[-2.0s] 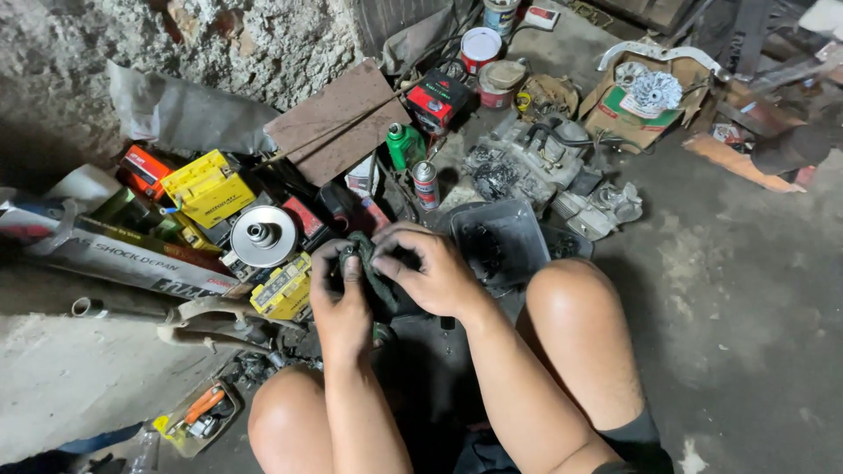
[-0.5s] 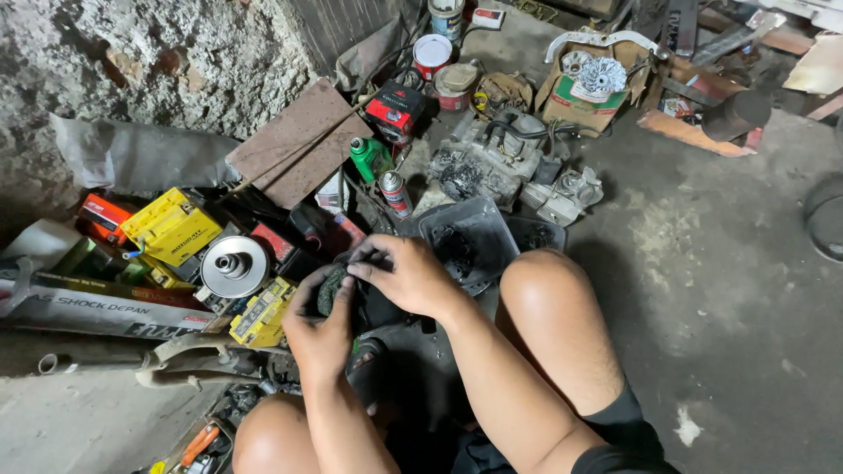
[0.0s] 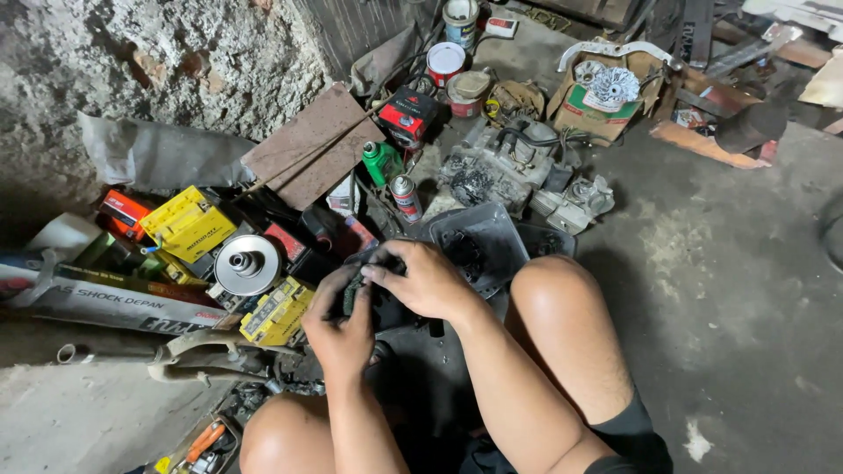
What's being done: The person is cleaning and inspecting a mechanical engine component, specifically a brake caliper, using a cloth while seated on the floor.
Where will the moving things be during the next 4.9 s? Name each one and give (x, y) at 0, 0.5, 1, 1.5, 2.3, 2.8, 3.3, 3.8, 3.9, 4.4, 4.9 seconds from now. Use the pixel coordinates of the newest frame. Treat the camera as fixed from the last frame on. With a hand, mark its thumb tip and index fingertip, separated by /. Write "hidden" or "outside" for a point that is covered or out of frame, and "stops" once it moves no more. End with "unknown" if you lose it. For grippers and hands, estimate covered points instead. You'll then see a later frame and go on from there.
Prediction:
dark green cloth rag: (353, 290) (352, 289) (353, 285) (358, 285) (364, 297) (378, 312) (384, 309) (360, 283) (354, 280) (391, 273) (331, 298)
small metal caliper pin: (362, 273) (361, 270) (358, 271) (367, 265) (362, 269) (393, 250) (374, 268) (322, 267) (321, 266) (384, 279) (324, 282)
left hand: (364, 285)/(359, 272) (370, 283)/(360, 273) (365, 282)/(355, 277) (370, 278)/(360, 270) (373, 282)/(366, 276) (381, 295)/(374, 283) (383, 283)/(379, 273) (336, 275)/(334, 276) (332, 273)/(332, 275) (393, 286)/(389, 284) (337, 289)/(332, 286)
right hand: (371, 275)/(373, 267) (365, 274)/(367, 274) (365, 273)/(371, 266) (364, 264)/(370, 262) (361, 272)/(366, 267) (395, 230)/(388, 237) (367, 260)/(366, 261) (375, 255)/(356, 231) (375, 259)/(353, 237) (397, 252)/(394, 213) (391, 235)/(388, 210)

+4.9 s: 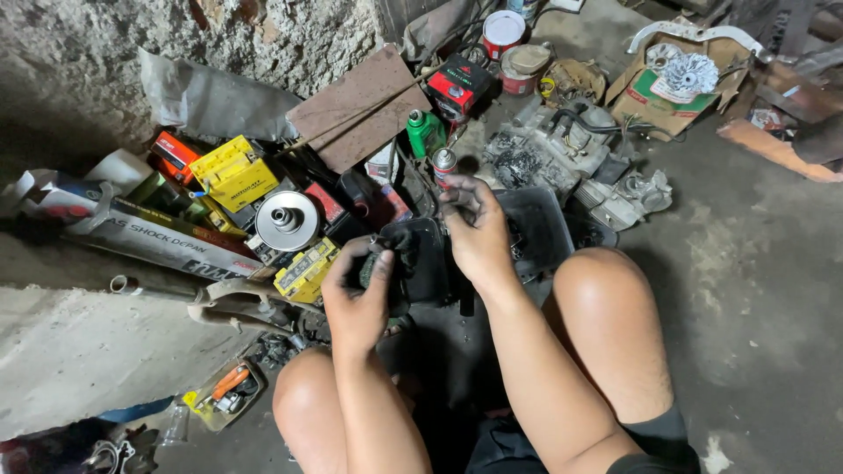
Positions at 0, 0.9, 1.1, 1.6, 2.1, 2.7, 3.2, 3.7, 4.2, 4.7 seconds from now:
dark green cloth rag: (382, 263) (418, 237) (421, 222) (410, 245) (416, 239) (425, 247) (423, 253) (443, 248) (468, 233) (533, 198)
small metal caliper pin: (377, 246) (356, 235) (385, 234) (386, 252) (389, 250) (392, 249) (395, 250) (415, 253) (442, 251) (441, 225)
left hand: (389, 254)/(383, 251) (363, 238)/(365, 237) (381, 240)/(382, 238) (389, 250)/(394, 251) (390, 248)/(394, 248) (384, 257)/(397, 256) (394, 261)/(389, 258) (418, 256)/(423, 262) (437, 256)/(443, 259) (439, 233)/(447, 237)
right hand: (445, 208)/(446, 180) (435, 210)/(428, 188) (434, 215)/(429, 184) (401, 239)/(393, 221) (402, 243)/(400, 228) (401, 243)/(405, 239) (414, 247)/(416, 223) (420, 248)/(418, 227) (471, 203)/(459, 197) (553, 171)/(564, 156)

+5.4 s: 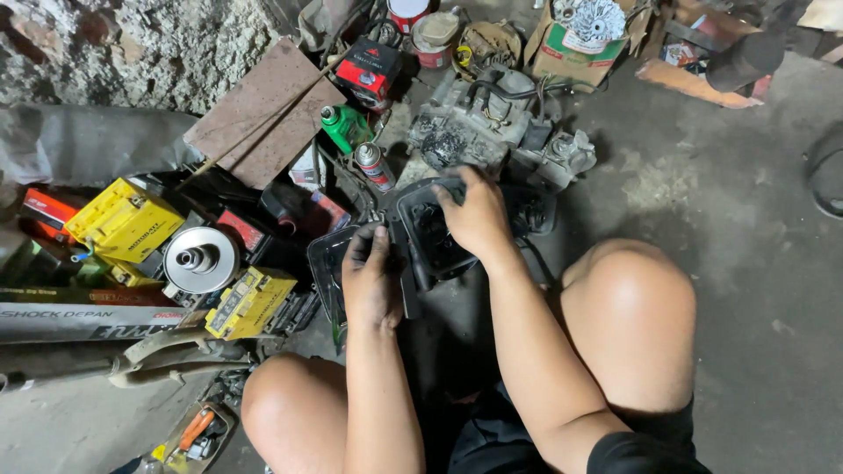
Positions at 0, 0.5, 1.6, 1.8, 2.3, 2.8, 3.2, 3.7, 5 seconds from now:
dark green cloth rag: (452, 194) hidden (473, 204) stops
small metal caliper pin: (377, 219) (403, 205) (498, 159) (507, 160) (498, 162) (491, 166) (492, 166) (491, 165) hidden
black brake caliper: (429, 230) hidden (450, 215) (458, 217) (451, 222) (451, 219) (456, 211) (452, 199) (404, 226)
left hand: (382, 228)/(384, 230) (400, 219)/(398, 215) (459, 229)/(420, 192) (467, 260)/(434, 190) (445, 255)/(436, 203) (450, 247)/(436, 203) (449, 242)/(439, 203) (459, 226)/(424, 177) (450, 258)/(381, 186)
right hand: (433, 188)/(444, 177) (412, 204)/(414, 192) (518, 141)/(506, 143) (527, 141)/(515, 142) (512, 141)/(503, 140) (503, 143)/(492, 143) (503, 141)/(494, 142) (503, 142)/(495, 143) (410, 195)/(396, 189)

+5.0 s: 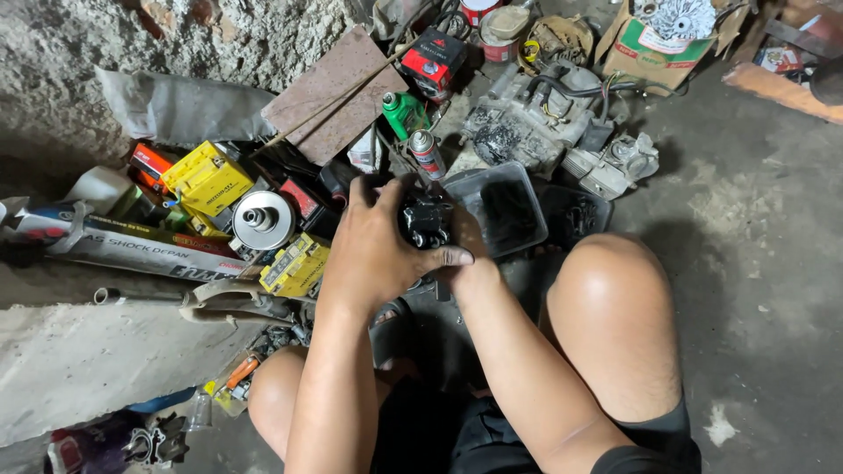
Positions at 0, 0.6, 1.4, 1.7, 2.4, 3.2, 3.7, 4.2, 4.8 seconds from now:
small metal caliper pin: hidden hidden hidden hidden hidden (384, 205) (348, 237) (360, 241) (365, 245)
black brake caliper: (424, 221) (420, 226) (415, 236) (412, 241) (374, 243) (352, 263) (338, 268) stops
left hand: (465, 257)/(408, 180) (371, 195)/(391, 171) (419, 295)/(403, 186) (422, 286)/(409, 209) (379, 271)/(351, 211) (345, 290)/(322, 237) (324, 299)/(308, 240) (333, 302)/(306, 242) (344, 293)/(311, 234)
right hand: (441, 191)/(430, 184) (456, 234)/(446, 229) (480, 244)/(470, 241) (438, 210)/(428, 209) (411, 188)/(401, 190) (401, 200)/(397, 191) (365, 230)/(369, 228) (374, 228)/(376, 227) (370, 248)/(376, 236)

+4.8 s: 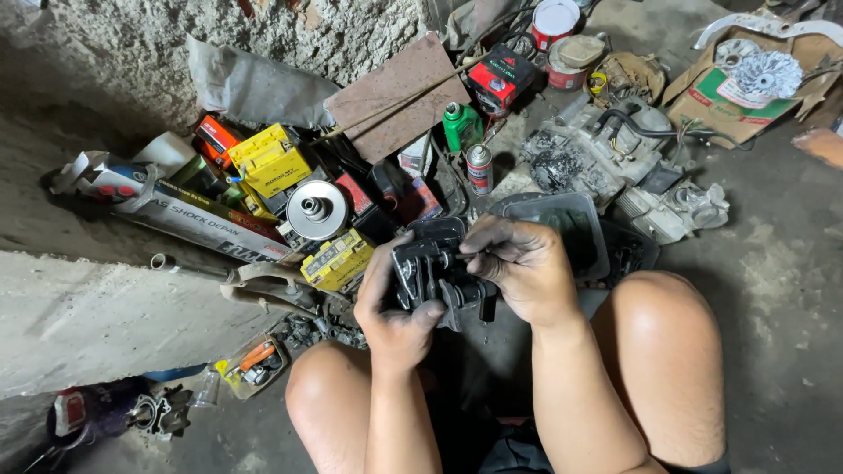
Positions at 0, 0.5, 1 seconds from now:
small metal caliper pin: (457, 258) (456, 263) (457, 278)
black brake caliper: (435, 279) (437, 284) (434, 296)
right hand: (464, 262)/(468, 251) (460, 273)/(470, 261) (455, 289)/(473, 273)

